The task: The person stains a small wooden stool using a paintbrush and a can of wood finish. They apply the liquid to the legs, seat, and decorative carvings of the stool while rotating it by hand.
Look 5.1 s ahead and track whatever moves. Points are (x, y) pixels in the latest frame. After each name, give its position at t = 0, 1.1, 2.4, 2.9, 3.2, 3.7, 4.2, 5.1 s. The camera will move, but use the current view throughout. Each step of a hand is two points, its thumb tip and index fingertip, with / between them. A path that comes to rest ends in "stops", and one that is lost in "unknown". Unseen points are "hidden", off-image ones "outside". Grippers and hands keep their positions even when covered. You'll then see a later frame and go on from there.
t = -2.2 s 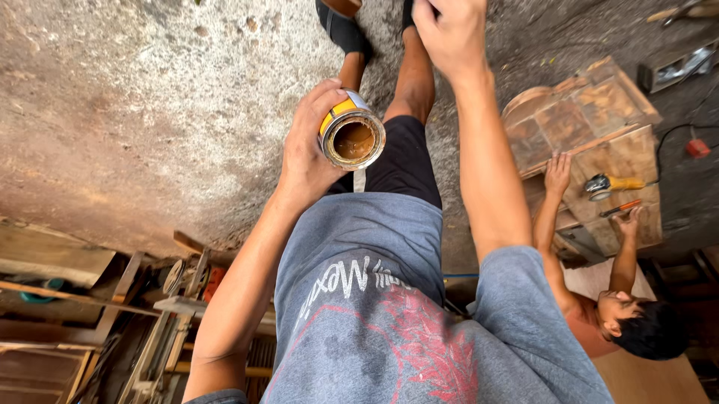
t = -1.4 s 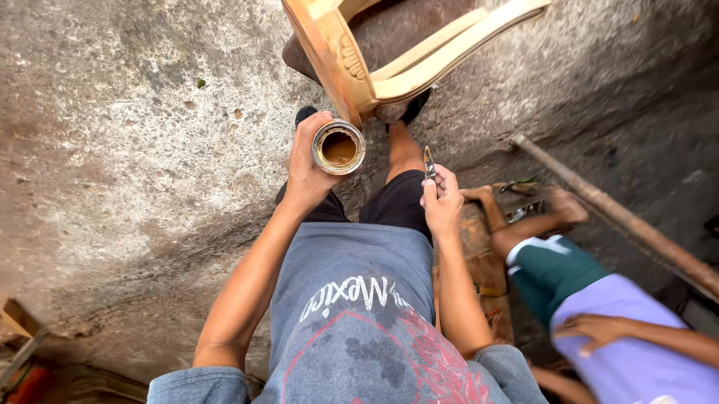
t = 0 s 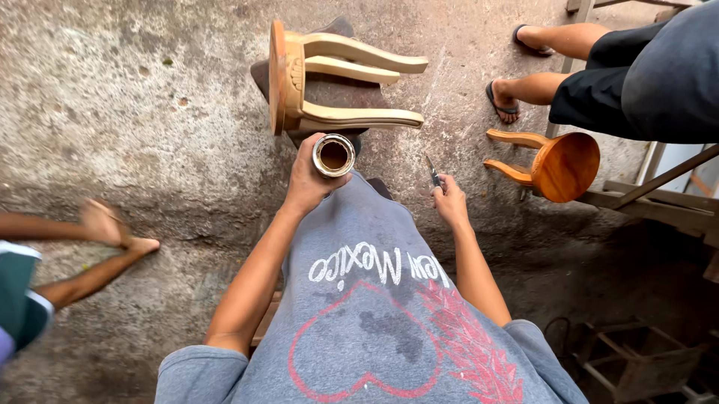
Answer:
small open yellow can of wood finish: (333, 156) (272, 166) (283, 152) (280, 149) stops
black-handled knife-like applicator: (434, 175) (283, 157) (268, 82) (247, 72) (234, 65) (232, 68) (238, 69) (248, 70)
left hand: (350, 176)/(325, 135) (296, 175)/(247, 149) (302, 155)/(262, 152) (298, 150)/(261, 155) stops
right hand: (436, 188)/(438, 178) (307, 153)/(294, 148) (276, 71)/(269, 78) (236, 70)/(225, 93) (234, 60)/(226, 81) (234, 66)/(227, 85) (241, 55)/(254, 63) (252, 69)/(243, 88)

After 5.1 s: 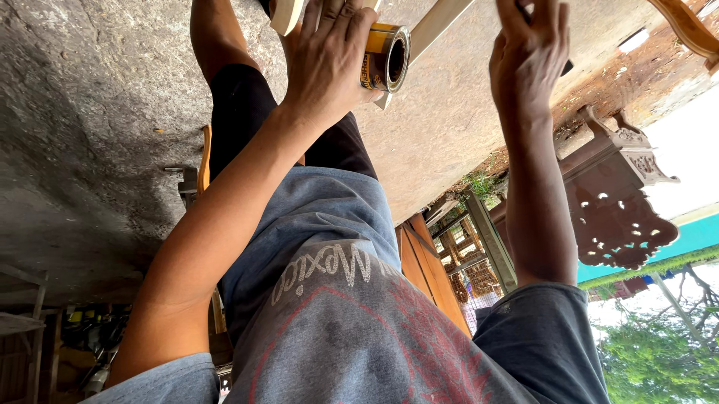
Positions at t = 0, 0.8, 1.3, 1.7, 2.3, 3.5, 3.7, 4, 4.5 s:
small open yellow can of wood finish: (384, 57) (378, 58) (369, 56) (372, 56) (372, 60) (380, 59) (415, 127) (419, 163) (427, 168)
black-handled knife-like applicator: (528, 13) (493, 11) (476, 17) (463, 22) (482, 19) (443, 122) (426, 134) (434, 130) (462, 146)
left hand: (378, 88)/(369, 16) (371, 87)/(364, 11) (362, 80)/(352, 11) (364, 86)/(350, 14) (365, 83)/(356, 22) (373, 101)/(378, 29) (399, 167)/(427, 99) (405, 197)/(451, 148) outside
right hand: (523, 12)/outside (517, 23)/(496, 11) outside (479, 33)/(470, 23) (497, 28)/(491, 9) (436, 139)/(437, 128) (428, 138)/(421, 128) (423, 144)/(408, 129) (449, 160)/(441, 145)

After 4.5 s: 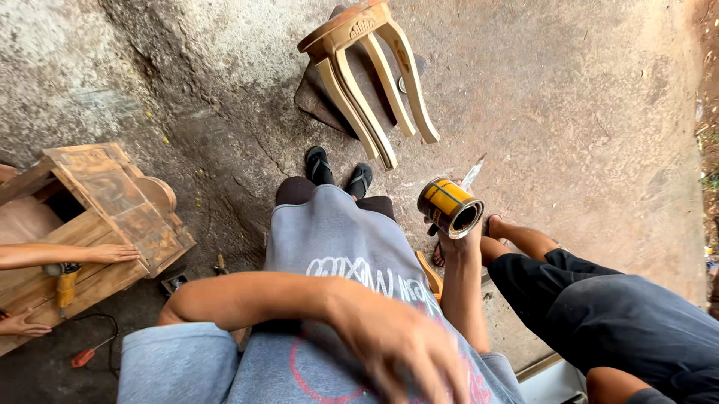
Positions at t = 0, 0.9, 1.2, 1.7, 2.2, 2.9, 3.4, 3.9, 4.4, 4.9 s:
small open yellow can of wood finish: (449, 206) (438, 212) (427, 202) (410, 196) (404, 132) (449, 88) (461, 96) (470, 101) (466, 98) (463, 99)
black-handled knife-like applicator: (470, 177) (469, 187) (462, 179) (431, 156) (453, 133) (460, 129) (470, 117) (477, 110) (491, 109) (499, 116)
left hand: outside outside (429, 284)/(470, 251) (406, 217)/(425, 165) (399, 155)/(424, 104) (435, 112)/(471, 65) (445, 116)/(479, 79) (447, 119)/(495, 87) (442, 117)/(488, 86) (439, 116)/(484, 86)
right hand: (464, 192)/(452, 185) (459, 192)/(453, 189) (449, 187)/(444, 183) (417, 164)/(408, 163) (444, 144)/(444, 136) (455, 140)/(458, 131) (459, 130)/(467, 123) (467, 120)/(477, 114) (478, 119)/(490, 114) (478, 132)/(497, 125)

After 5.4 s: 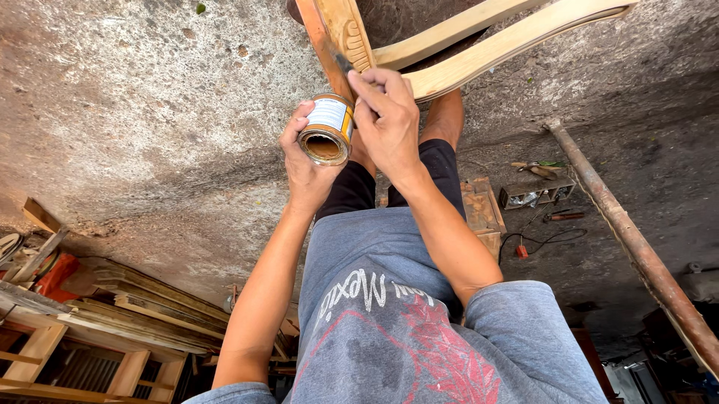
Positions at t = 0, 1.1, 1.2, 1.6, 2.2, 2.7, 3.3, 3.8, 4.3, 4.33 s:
small open yellow can of wood finish: (326, 130) (323, 130) (322, 130) (324, 130) (315, 130) (330, 125) (372, 121) (389, 122) (393, 128) (393, 127)
black-handled knife-like applicator: (345, 66) (341, 61) (341, 62) (375, 61) (440, 93) (419, 120) (427, 111) (432, 113) stops
left hand: (350, 147)/(305, 119) (352, 148)/(304, 120) (351, 148)/(304, 120) (347, 146)/(301, 119) (339, 146)/(293, 114) (350, 138)/(309, 109) (378, 138)/(365, 107) (391, 137)/(390, 105) (391, 141)/(395, 109) (390, 141)/(396, 109)
right hand: (360, 100)/(352, 72) (354, 106)/(345, 75) (354, 106)/(344, 75) (387, 109)/(382, 73) (447, 116)/(449, 97) (426, 134)/(426, 115) (428, 129)/(433, 111) (430, 133)/(439, 114) stops

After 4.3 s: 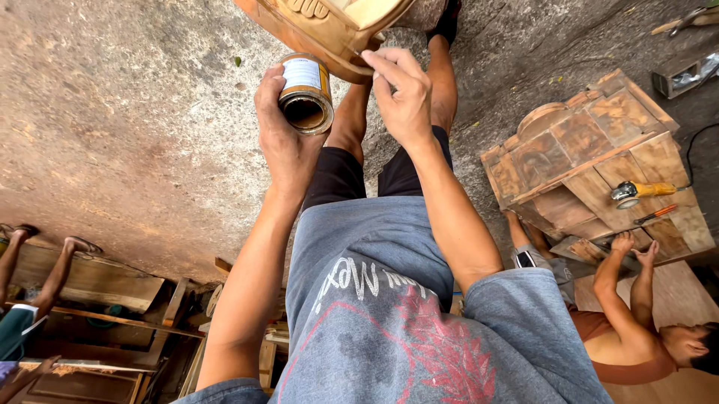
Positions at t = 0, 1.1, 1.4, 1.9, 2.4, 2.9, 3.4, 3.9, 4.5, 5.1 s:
small open yellow can of wood finish: (304, 94) (304, 91) (304, 89) (306, 89) (308, 88) (309, 87) (305, 85) (305, 86) (308, 90) (242, 170)
black-handled knife-like applicator: (362, 56) (382, 59) (388, 46) (380, 45) (367, 59) (395, 46) (382, 57) (398, 56) (487, 118) (535, 153)
left hand: (324, 108)/(280, 77) (326, 104)/(279, 74) (326, 104)/(281, 74) (328, 102)/(284, 73) (328, 102)/(283, 73) (329, 101)/(286, 71) (329, 102)/(284, 71) (327, 101)/(282, 71) (327, 100)/(283, 75) (265, 176)/(222, 154)
right hand: (380, 69)/(370, 46) (386, 70)/(375, 49) (398, 63)/(386, 39) (394, 61)/(380, 41) (386, 72)/(373, 55) (394, 58)/(385, 39) (384, 64)/(369, 51) (398, 66)/(383, 44) (418, 71)/(412, 53) (526, 153)/(529, 147)

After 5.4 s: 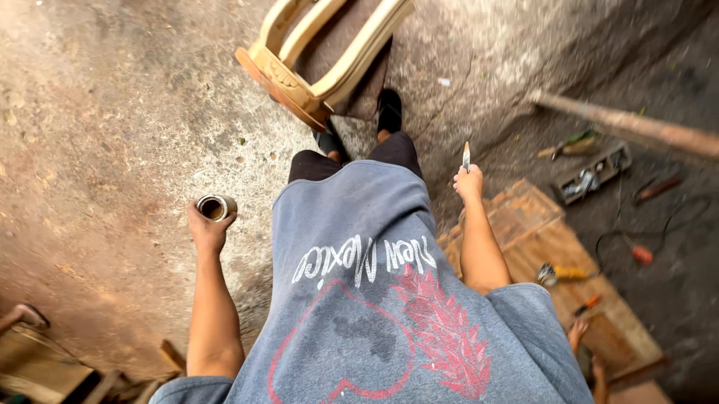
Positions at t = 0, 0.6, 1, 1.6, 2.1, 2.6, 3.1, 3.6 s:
small open yellow can of wood finish: (216, 209) (295, 258) (296, 222) (315, 116) (346, 191) (385, 235) (372, 215) (365, 210)
black-handled knife-like applicator: (466, 159) (460, 64) (471, 112) (424, 83) (350, 78) (309, 69) (312, 71) (320, 94)
pale wooden stool with carved apron: (320, 47) (320, 47) (320, 47) (320, 47) (320, 47) (323, 73) (307, 75) (295, 69)
left hand: (235, 213)/(198, 199) (310, 255)/(283, 257) (312, 218)/(278, 218) (337, 129)/(298, 100) (370, 194)/(329, 181) (405, 227)/(365, 234) (394, 210)/(354, 214) (387, 205)/(346, 209)
right hand: (460, 162)/(458, 165) (455, 75)/(459, 82) (464, 123)/(469, 130) (419, 99)/(426, 107) (355, 96)/(350, 95) (311, 91)/(320, 96) (320, 100)/(322, 101) (325, 118)/(322, 110)

